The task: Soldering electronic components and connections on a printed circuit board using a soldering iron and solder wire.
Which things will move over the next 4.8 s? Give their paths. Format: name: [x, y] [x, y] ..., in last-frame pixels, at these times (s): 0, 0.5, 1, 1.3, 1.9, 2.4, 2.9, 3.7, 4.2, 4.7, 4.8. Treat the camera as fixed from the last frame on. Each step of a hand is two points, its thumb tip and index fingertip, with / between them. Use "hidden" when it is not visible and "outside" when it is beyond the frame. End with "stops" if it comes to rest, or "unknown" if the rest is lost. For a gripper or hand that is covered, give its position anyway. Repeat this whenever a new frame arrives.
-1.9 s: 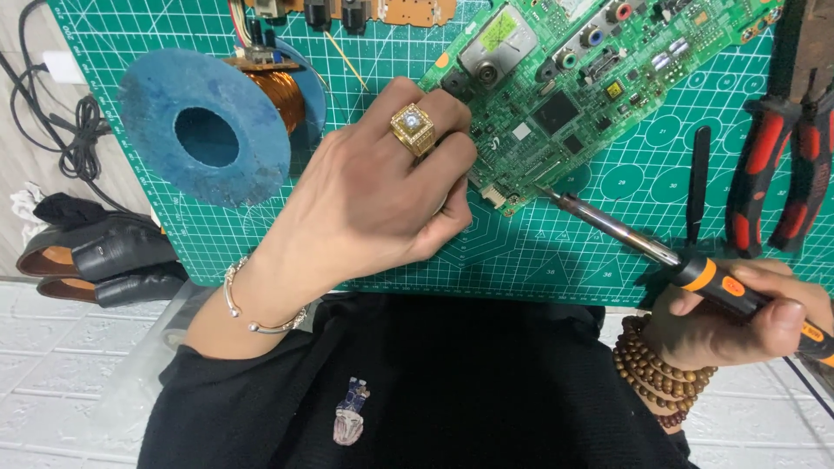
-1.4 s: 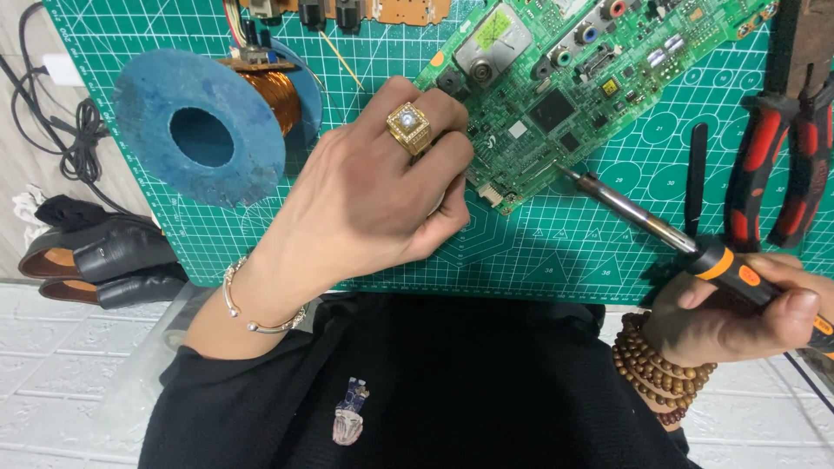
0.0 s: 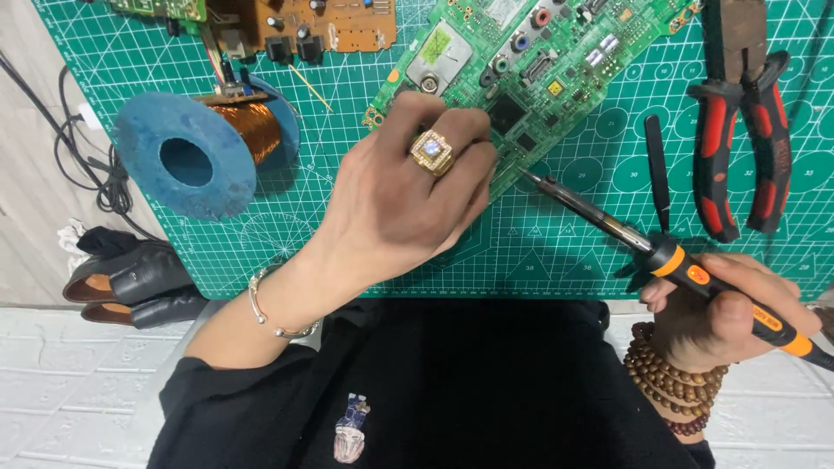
left hand: [482, 148]/[473, 157] [489, 146]/[482, 158] [484, 140]/[482, 148] [485, 136]/[482, 149] [472, 132]/[469, 150] [469, 135]/[465, 148] [464, 136]/[458, 147] [458, 164]/[446, 168] [464, 174]/[453, 170] stops
right hand: [726, 294]/[700, 259] [726, 295]/[703, 255] [720, 294]/[698, 254] [717, 292]/[698, 254] [733, 301]/[713, 265] [722, 289]/[705, 256] [714, 285]/[701, 253] [676, 300]/[698, 272] [678, 294]/[715, 273] stops

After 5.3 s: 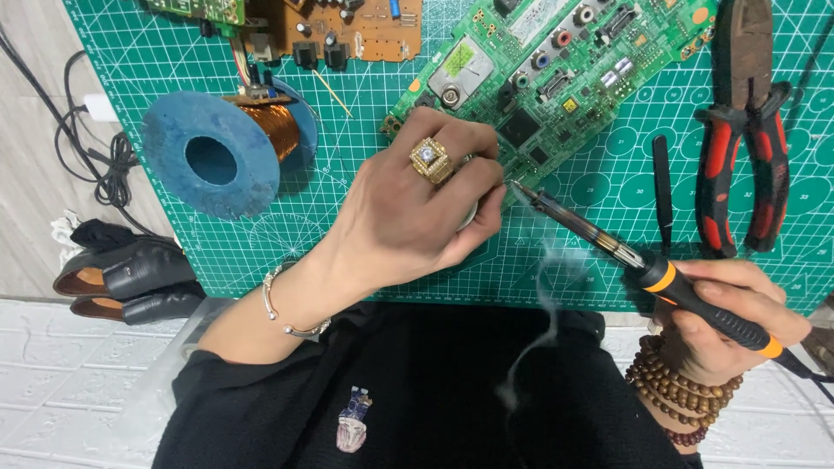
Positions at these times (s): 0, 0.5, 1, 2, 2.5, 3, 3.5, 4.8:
black and orange soldering iron: [654, 274] [685, 268] [695, 267] [695, 251] [688, 253] [682, 252] [678, 251] [673, 259]
small solder wire spool with green and white label: [465, 215] [464, 224] [465, 220] [501, 198] [498, 191] [506, 192] [505, 191] [512, 185]
left hand: [499, 179]/[486, 181] [497, 201]/[485, 189] [499, 208]/[487, 185] [490, 218]/[516, 161] [487, 207]/[512, 154] [495, 208]/[523, 158] [492, 205]/[521, 156] [503, 205]/[526, 145]
right hand: [677, 311]/[710, 290] [737, 304]/[731, 272] [774, 296]/[734, 269] [783, 281]/[739, 260] [777, 281]/[729, 256] [770, 281]/[728, 254] [767, 280]/[724, 254] [768, 289]/[721, 257]

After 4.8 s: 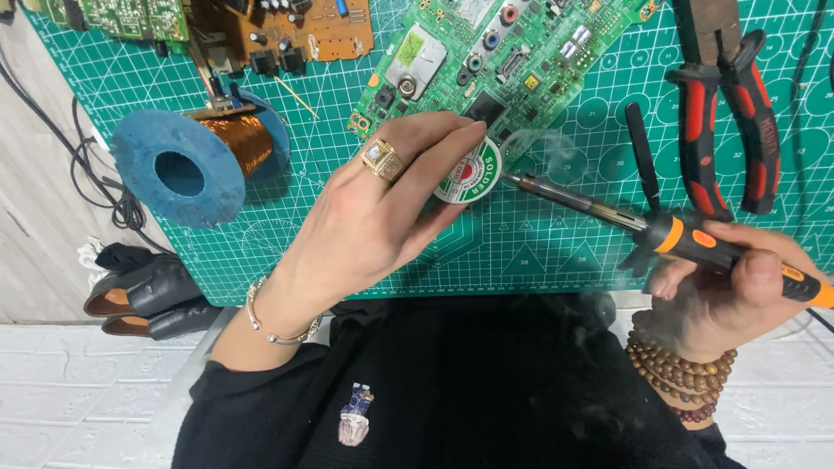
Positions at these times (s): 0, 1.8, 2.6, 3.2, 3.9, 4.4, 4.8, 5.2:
black and orange soldering iron: [659, 232] outside outside outside outside outside outside outside
small solder wire spool with green and white label: [469, 171] [350, 232] [365, 215] stops
left hand: [467, 192]/[474, 129] [376, 233]/[339, 201] [395, 221]/[357, 183] stops
right hand: [757, 254]/[711, 226] outside unknown

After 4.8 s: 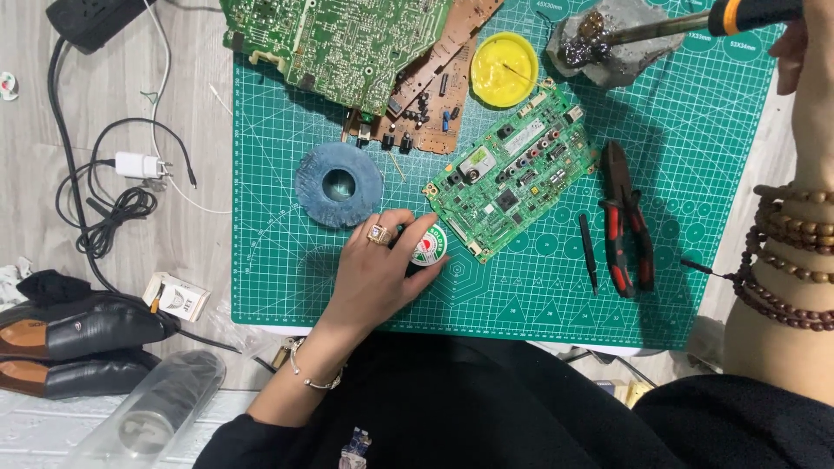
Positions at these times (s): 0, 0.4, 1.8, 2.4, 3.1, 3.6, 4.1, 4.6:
black and orange soldering iron: [719, 18] [725, 21] [714, 219] [612, 284] [611, 282] [613, 283] stops
right hand: [808, 3]/[774, 55] [811, 4]/[783, 45] [778, 227]/[757, 255] [656, 303]/[638, 282] [655, 299]/[632, 281] [658, 300]/[637, 284] [660, 303]/[638, 287] [665, 305]/[643, 288]

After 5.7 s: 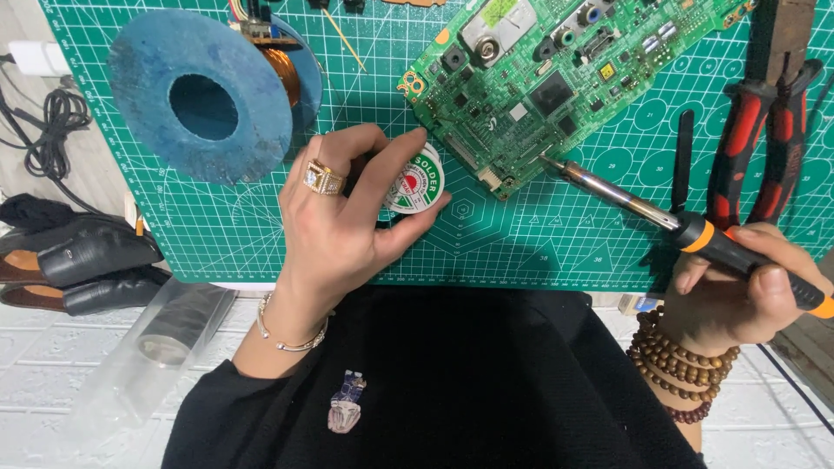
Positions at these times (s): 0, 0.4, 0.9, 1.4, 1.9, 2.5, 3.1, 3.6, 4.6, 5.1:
right hand: [768, 268]/[737, 240] [758, 270]/[728, 240] [775, 267]/[744, 234] [774, 272]/[755, 247] [757, 277]/[748, 266] [742, 280]/[726, 256] [757, 276]/[736, 253] [754, 277]/[739, 258] [762, 277]/[741, 253] [756, 284]/[735, 258]

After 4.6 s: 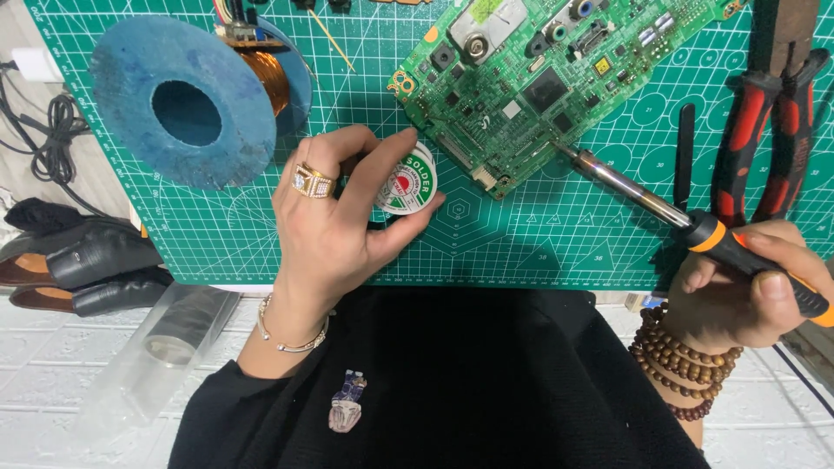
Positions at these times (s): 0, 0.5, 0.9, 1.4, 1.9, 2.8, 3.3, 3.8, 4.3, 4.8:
black and orange soldering iron: [702, 231] [695, 239] [675, 246] [678, 242] [686, 238] [684, 224] [659, 221] [652, 219] [646, 215] [646, 214]
small solder wire spool with green and white label: [404, 181] [404, 182] [404, 182] [402, 182] [402, 180] [442, 175] stops
left hand: [439, 188]/[407, 137] [439, 188]/[405, 136] [437, 186]/[407, 135] [438, 187]/[405, 136] [438, 185]/[404, 133] [530, 169]/[470, 73] [541, 171]/[481, 69] [543, 159]/[485, 67] [546, 158]/[492, 64] [544, 158]/[489, 60]
right hand: [769, 275]/[747, 251] [761, 283]/[740, 256] [738, 284]/[720, 261] [739, 277]/[721, 254] [740, 275]/[728, 253] [731, 287]/[737, 235] [713, 274]/[708, 233] [710, 275]/[704, 228] [701, 271]/[697, 229] [702, 270]/[699, 226]

